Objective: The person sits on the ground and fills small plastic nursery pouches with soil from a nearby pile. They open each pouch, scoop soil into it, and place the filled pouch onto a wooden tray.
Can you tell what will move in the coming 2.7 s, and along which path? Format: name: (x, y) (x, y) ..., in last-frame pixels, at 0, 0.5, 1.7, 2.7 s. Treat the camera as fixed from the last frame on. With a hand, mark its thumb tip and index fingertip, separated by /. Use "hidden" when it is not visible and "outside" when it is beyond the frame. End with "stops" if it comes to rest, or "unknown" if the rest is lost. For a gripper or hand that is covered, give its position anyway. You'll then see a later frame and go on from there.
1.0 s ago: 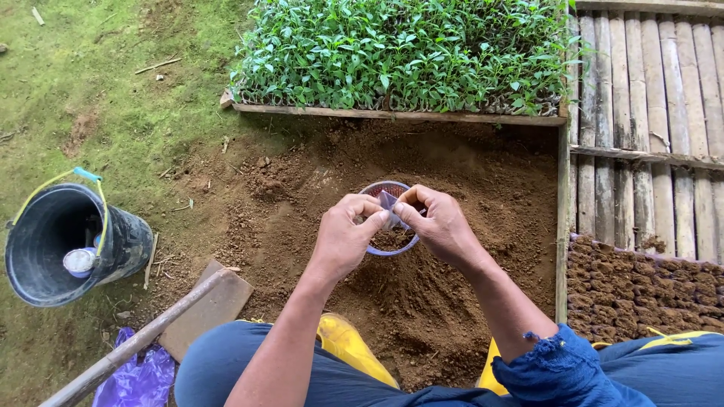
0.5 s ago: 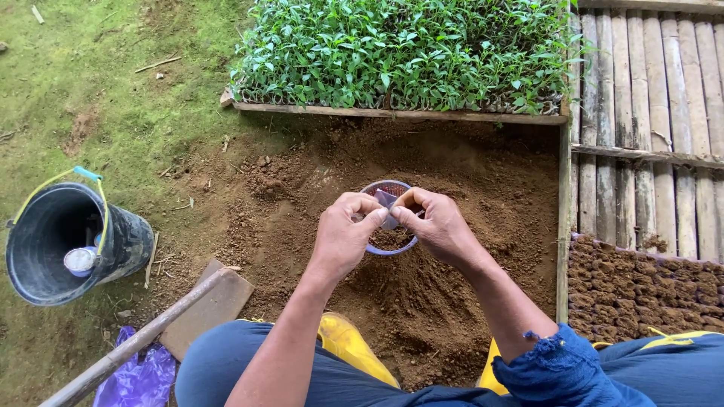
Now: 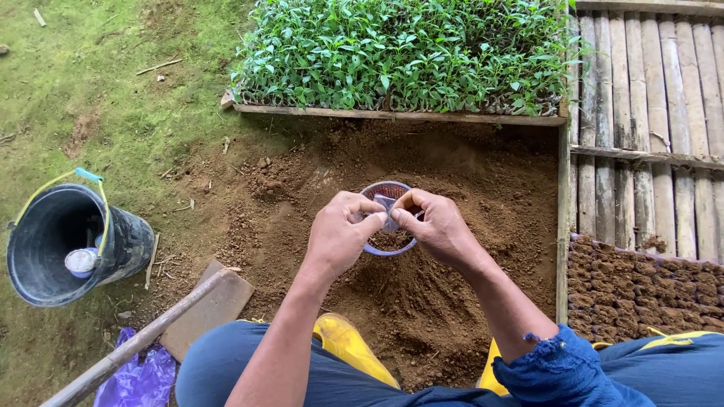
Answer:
left hand: (381, 219)/(385, 211) (382, 216)/(383, 207) (370, 193)/(381, 208) (377, 205)/(386, 197)

